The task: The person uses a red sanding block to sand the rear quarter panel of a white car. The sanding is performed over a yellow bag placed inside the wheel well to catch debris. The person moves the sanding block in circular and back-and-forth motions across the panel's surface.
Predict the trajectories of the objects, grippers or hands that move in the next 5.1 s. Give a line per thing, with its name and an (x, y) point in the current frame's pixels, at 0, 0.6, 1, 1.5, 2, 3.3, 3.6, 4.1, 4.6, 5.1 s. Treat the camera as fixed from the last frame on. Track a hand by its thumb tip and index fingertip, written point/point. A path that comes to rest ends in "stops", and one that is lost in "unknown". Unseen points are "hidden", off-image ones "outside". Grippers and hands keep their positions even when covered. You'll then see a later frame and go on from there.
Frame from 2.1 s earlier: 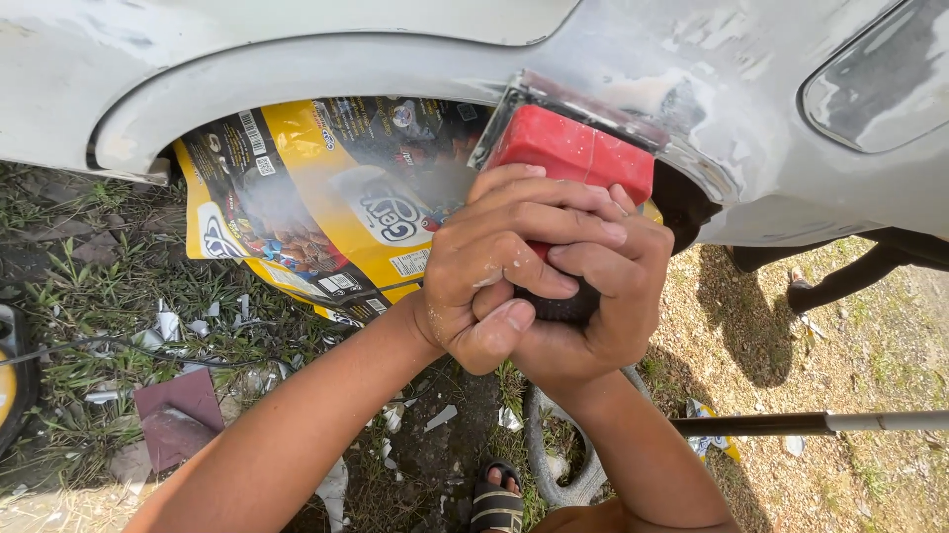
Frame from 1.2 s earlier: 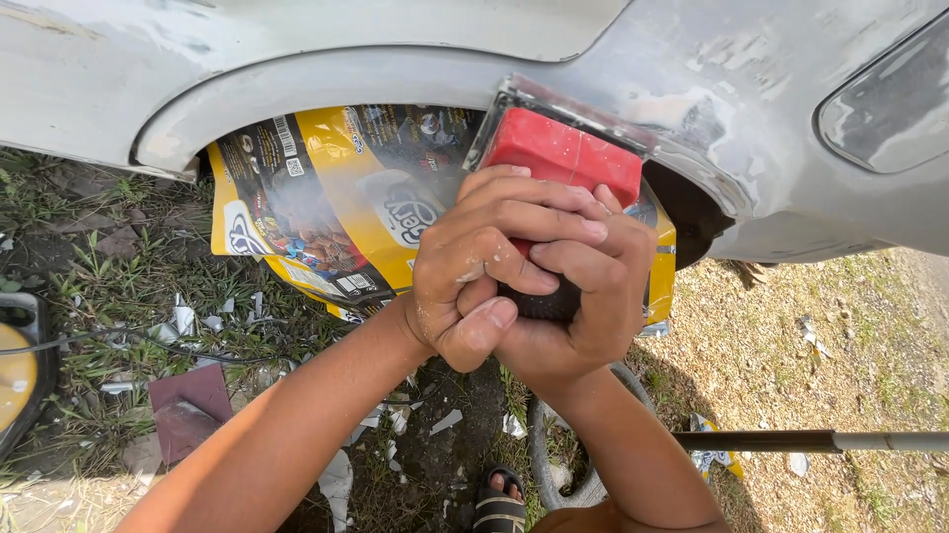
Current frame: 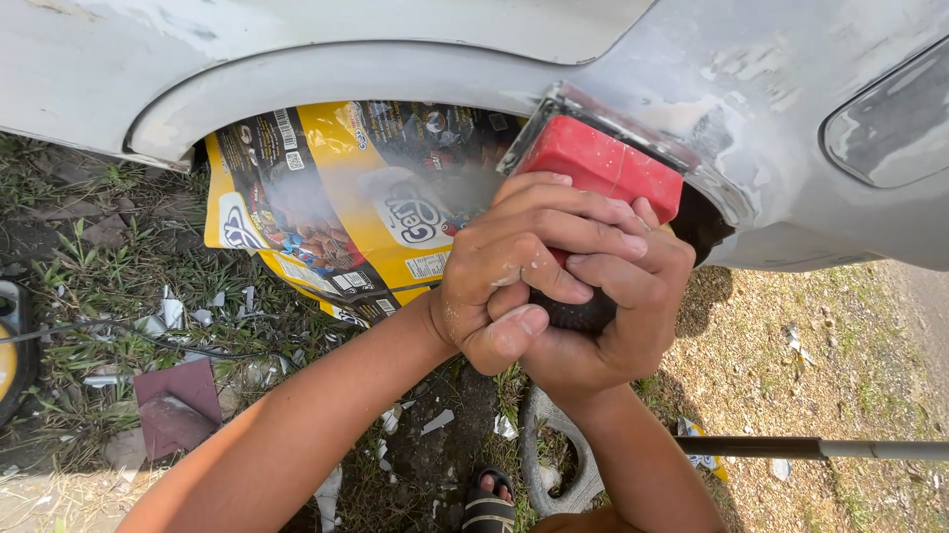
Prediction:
red and black sander: (596, 173) (569, 167) (626, 179) (573, 173) (621, 178) (818, 194) (836, 199) (768, 202) (894, 258) (862, 278)
left hand: (545, 312)/(577, 304) (523, 312)/(556, 298) (604, 317)/(636, 308) (536, 312)/(569, 300) (607, 315)/(633, 308) (851, 319)/(874, 305) (871, 323)/(888, 310) (702, 328)/(676, 296) (864, 363)/(833, 330) (922, 377)/(932, 358)
right hand: (531, 277)/(578, 272) (526, 265)/(559, 271) (602, 271)/(636, 282) (531, 271)/(569, 274) (582, 271)/(633, 287) (794, 275)/(843, 281) (814, 279)/(861, 283) (750, 310)/(722, 274) (849, 327)/(841, 307) (858, 326)/(864, 321)

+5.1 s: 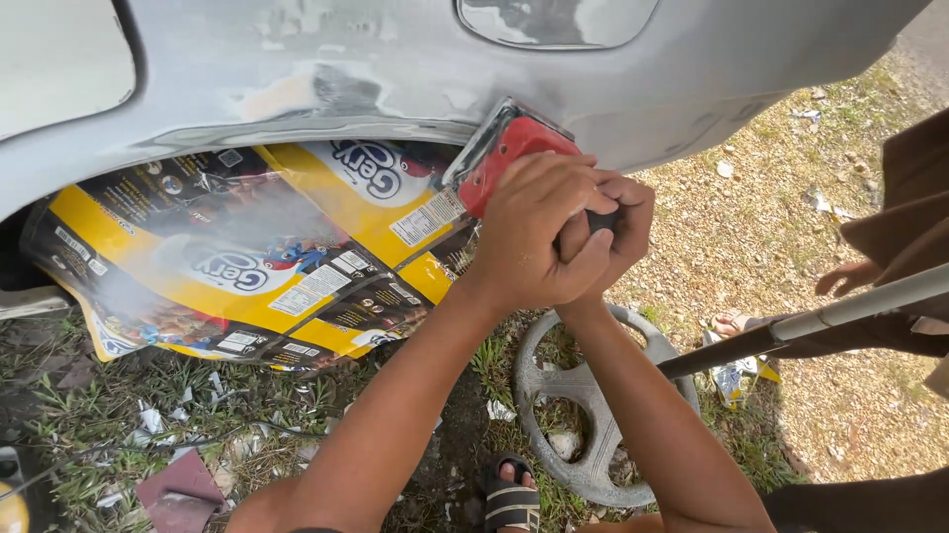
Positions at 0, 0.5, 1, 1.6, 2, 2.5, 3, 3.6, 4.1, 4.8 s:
red and black sander: (515, 157) (382, 139) (271, 128) (468, 128) (255, 141) outside (61, 198) (27, 211) outside (10, 219)
left hand: (607, 229)/(610, 205) (398, 255)/(418, 226) (252, 239)/(280, 219) (589, 141)/(564, 155) (308, 221)/(353, 199) outside/(89, 322) (40, 325)/(145, 287) (14, 334)/(114, 311) outside/(73, 321) outside/(93, 318)
right hand: (539, 204)/(567, 193) (372, 231)/(404, 208) (229, 218)/(272, 199) (594, 129)/(586, 155) (332, 189)/(364, 190) (33, 305)/(99, 302) (123, 287)/(155, 270) (59, 312)/(121, 288) (2, 328)/(85, 296) (60, 314)/(103, 295)

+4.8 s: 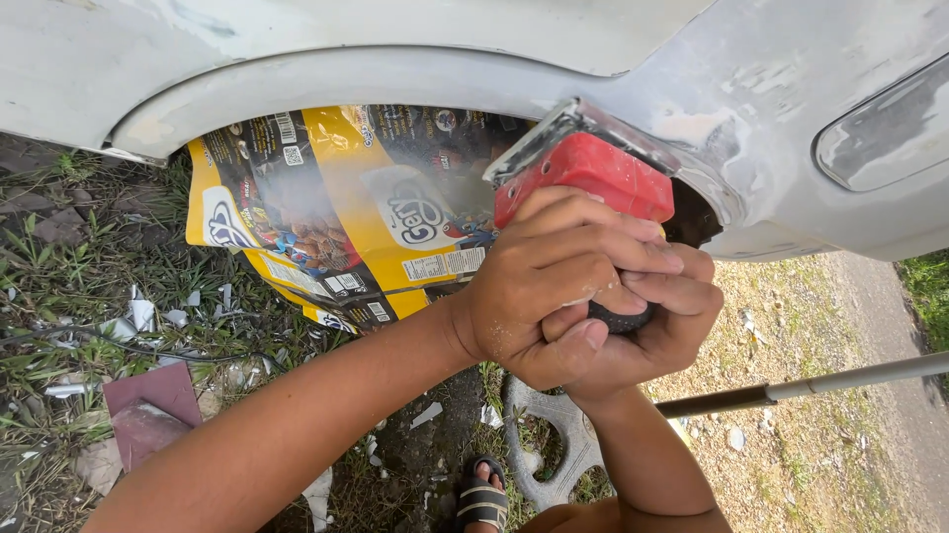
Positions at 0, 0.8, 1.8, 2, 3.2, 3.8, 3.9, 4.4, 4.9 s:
red and black sander: (586, 181) (567, 182) (587, 186) (591, 185) (594, 193) (590, 192) (590, 192) (599, 193) (601, 192)
left hand: (602, 319)/(626, 310) (621, 306)/(638, 290) (646, 322)/(654, 308) (643, 319)/(647, 305) (652, 321)/(660, 305) (642, 323)/(654, 308) (640, 322)/(653, 309) (647, 322)/(658, 311) (648, 324)/(663, 312)
right hand: (580, 288)/(634, 289) (590, 285)/(635, 280) (601, 281)/(653, 287) (597, 283)/(646, 285) (607, 287)/(657, 288) (603, 288)/(651, 288) (605, 288)/(653, 287) (613, 288)/(661, 289) (617, 286)/(664, 293)

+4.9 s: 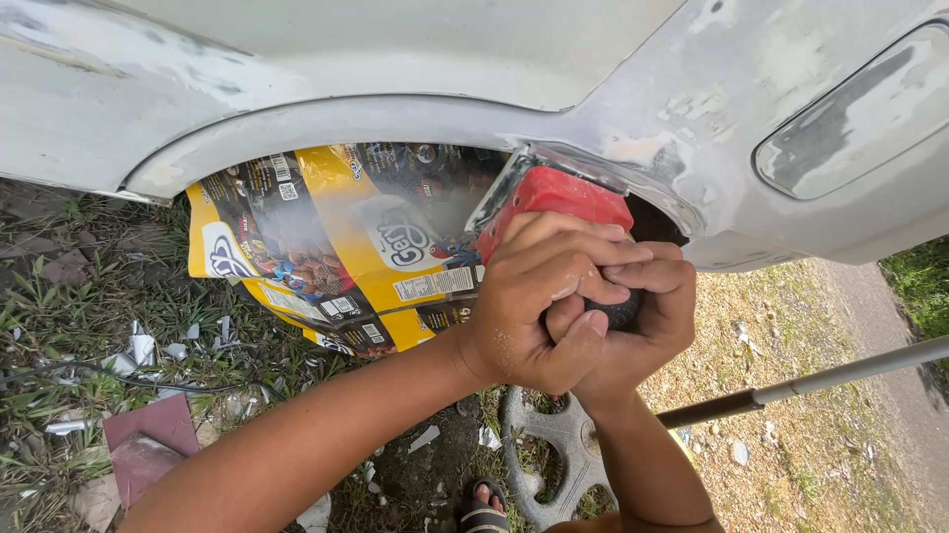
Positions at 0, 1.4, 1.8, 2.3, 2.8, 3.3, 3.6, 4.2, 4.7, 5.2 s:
left hand: (598, 313)/(611, 302) (587, 319)/(599, 306) (595, 320)/(606, 308) (591, 313)/(599, 302) (597, 314)/(604, 302) (592, 314)/(601, 303) (585, 314)/(592, 301) (584, 310)/(596, 299) (577, 311)/(588, 300) (575, 312)/(588, 300)
right hand: (576, 285)/(615, 289) (566, 289)/(602, 289) (565, 287)/(603, 290) (562, 281)/(600, 285) (571, 285)/(606, 287) (570, 284)/(603, 286) (560, 285)/(595, 284) (561, 281)/(597, 283) (552, 279)/(587, 282) (552, 284)/(590, 280)

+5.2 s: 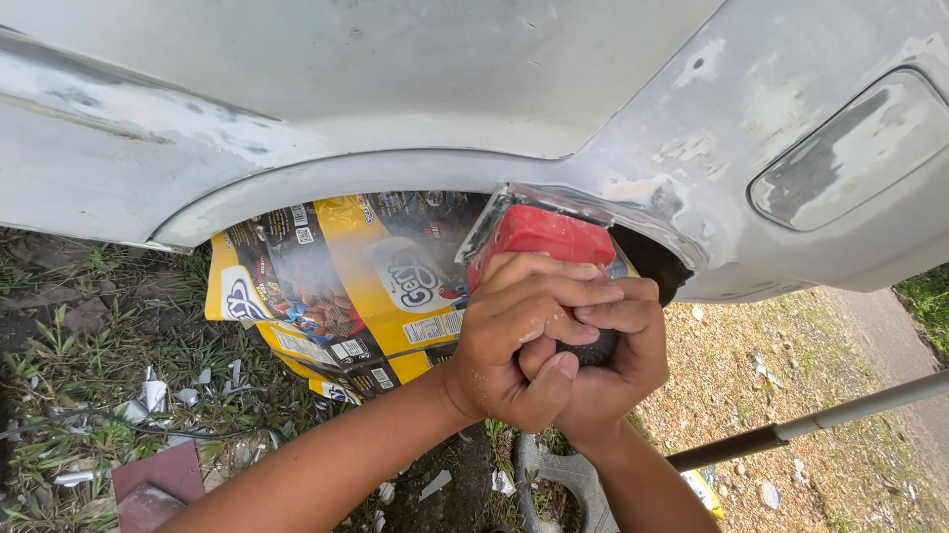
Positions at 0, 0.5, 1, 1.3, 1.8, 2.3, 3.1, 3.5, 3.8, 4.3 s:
red and black sander: (541, 244) (561, 245) (535, 246) (545, 245) (532, 240) (549, 247) (541, 246) (522, 246) (544, 246) (535, 244)
left hand: (570, 355)/(583, 342) (593, 353)/(605, 344) (559, 356)/(573, 341) (579, 354)/(590, 341) (559, 354)/(575, 341) (585, 363)/(601, 343) (575, 358)/(588, 345) (540, 367)/(559, 345) (575, 361)/(588, 345) (558, 361)/(574, 344)
right hand: (550, 325)/(586, 322) (574, 326)/(607, 323) (541, 325)/(572, 327) (563, 323)/(595, 325) (539, 321)/(577, 324) (568, 326)/(602, 323) (560, 327)/(593, 327) (526, 323)/(558, 326) (559, 326)/(591, 326) (541, 320)/(572, 325)

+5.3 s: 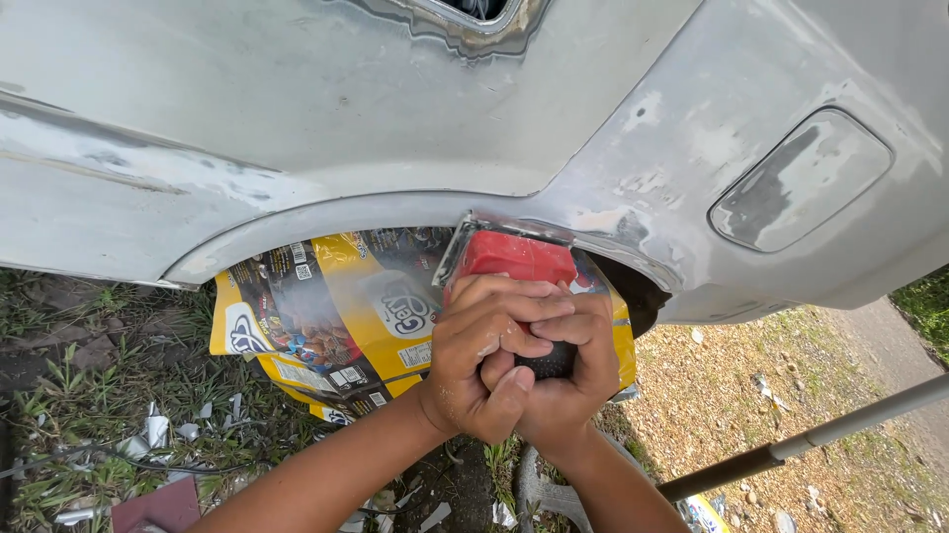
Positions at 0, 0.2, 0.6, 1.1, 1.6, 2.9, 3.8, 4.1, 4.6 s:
red and black sander: (512, 266) (523, 270) (500, 264) (545, 271) (522, 273) (503, 271) (499, 270) (516, 268) (489, 271)
left hand: (527, 368)/(544, 354) (543, 369)/(558, 355) (514, 367)/(530, 350) (570, 367)/(582, 353) (531, 373)/(542, 357) (498, 372)/(513, 360) (491, 366)/(506, 360) (517, 364)/(537, 357) (485, 368)/(503, 360)
right hand: (514, 335)/(539, 340) (530, 339)/(555, 340) (504, 336)/(527, 336) (551, 339)/(577, 340) (522, 339)/(542, 344) (491, 338)/(510, 344) (485, 335)/(513, 343) (516, 340)/(543, 343) (474, 340)/(508, 343)

